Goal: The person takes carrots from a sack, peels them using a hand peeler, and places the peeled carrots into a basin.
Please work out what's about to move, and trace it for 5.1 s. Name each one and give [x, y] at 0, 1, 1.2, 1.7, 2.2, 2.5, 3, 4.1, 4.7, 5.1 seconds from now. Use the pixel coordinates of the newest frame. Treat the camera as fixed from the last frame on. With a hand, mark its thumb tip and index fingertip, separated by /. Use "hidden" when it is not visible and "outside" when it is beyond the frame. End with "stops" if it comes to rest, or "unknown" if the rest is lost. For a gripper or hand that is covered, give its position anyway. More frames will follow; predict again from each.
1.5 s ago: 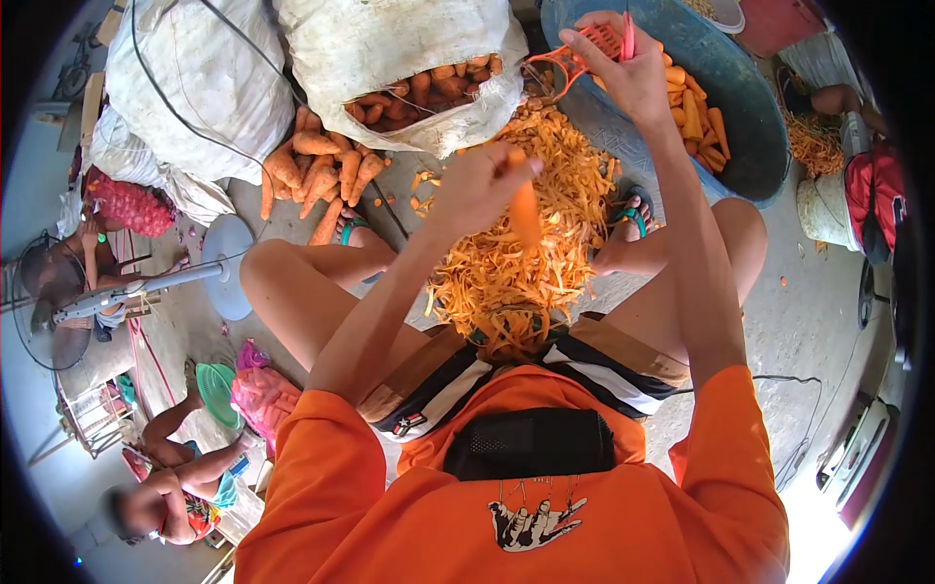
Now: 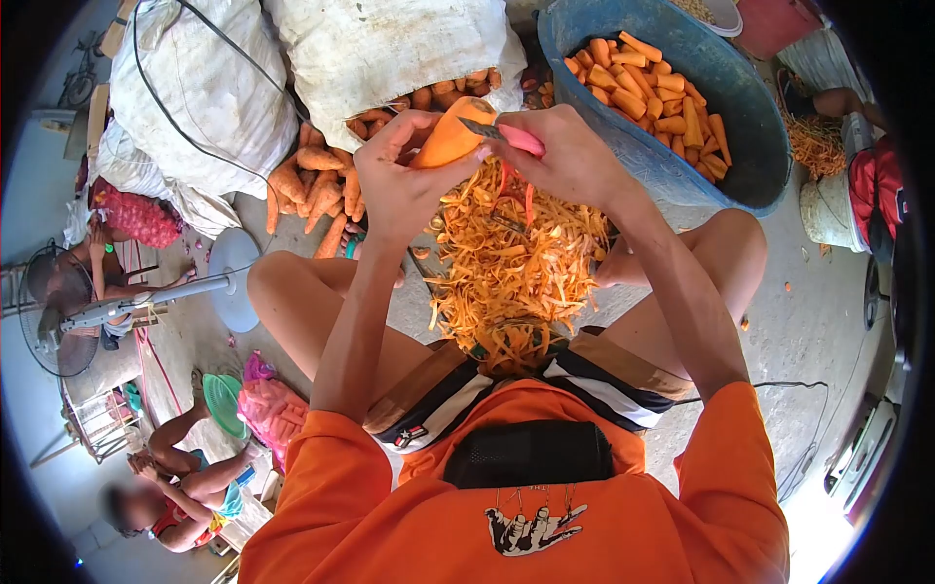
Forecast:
red-orange hand peeler: [513, 182] [698, 89] [694, 98] [651, 76] [640, 80] [636, 89] [638, 88] [634, 87] [615, 73] [621, 79]
pink-handled knife: [507, 136] [746, 65] [730, 67] [679, 47] [666, 53] [660, 61] [664, 59] [654, 58] [633, 42] [634, 47]
open white sack of carrots: [397, 61] [397, 61] [397, 61] [411, 72] [411, 69] [413, 84] [408, 78] [404, 81] [415, 53] [412, 64]
left hand: [477, 148]/[453, 125] [528, 112]/[522, 111] [403, 133]/[396, 134] [381, 132]/[373, 130] [386, 131]/[372, 126] [382, 109]/[375, 101] [390, 142]/[380, 139] [381, 144]/[387, 131] [392, 72]/[398, 77] [423, 88]/[422, 93]
right hand: [495, 154]/[498, 131] [706, 58]/[713, 68] [690, 69]/[698, 71] [645, 57]/[650, 53] [631, 64]/[638, 55] [629, 72]/[635, 66] [633, 66]/[637, 59] [632, 69]/[633, 56] [605, 54]/[616, 42] [610, 59]/[623, 41]

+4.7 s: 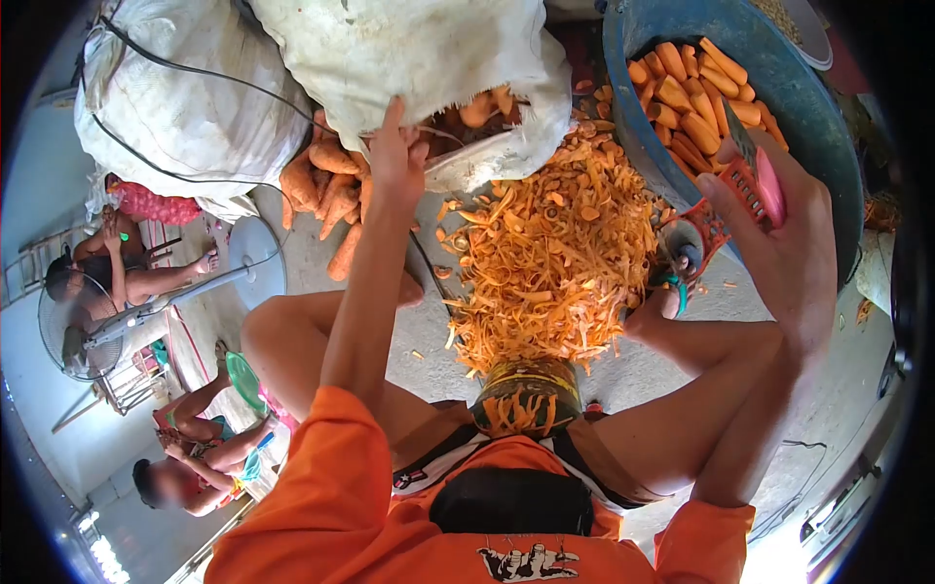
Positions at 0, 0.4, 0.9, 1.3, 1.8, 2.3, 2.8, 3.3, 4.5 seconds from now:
red-orange hand peeler: [716, 216] [720, 224] [718, 214] [728, 224] [689, 260] [621, 308] [609, 268] [609, 262] [703, 256]
pink-handled knife: [761, 171] [759, 176] [751, 171] [757, 179] [699, 209] [616, 256] [597, 208] [633, 213] [749, 218]
large unpeeled carrot: hidden hidden [508, 103] [499, 135] [489, 155] [463, 239] [482, 304] [460, 286] [519, 310]
left hand: [395, 98]/[404, 103] [443, 104]/[444, 108] [524, 100]/[487, 80] [501, 138]/[483, 155] [457, 135]/[502, 139] [458, 224]/[479, 187] [492, 314]/[492, 273] [422, 254]/[468, 243] [512, 357]/[528, 310]
right hand: [712, 182]/[733, 149] [717, 190]/[743, 150] [711, 190]/[732, 149] [723, 196]/[747, 152] [678, 249]/[695, 193] [603, 296]/[626, 256] [588, 236]/[614, 230] [597, 249]/[619, 223] [705, 233]/[725, 215]

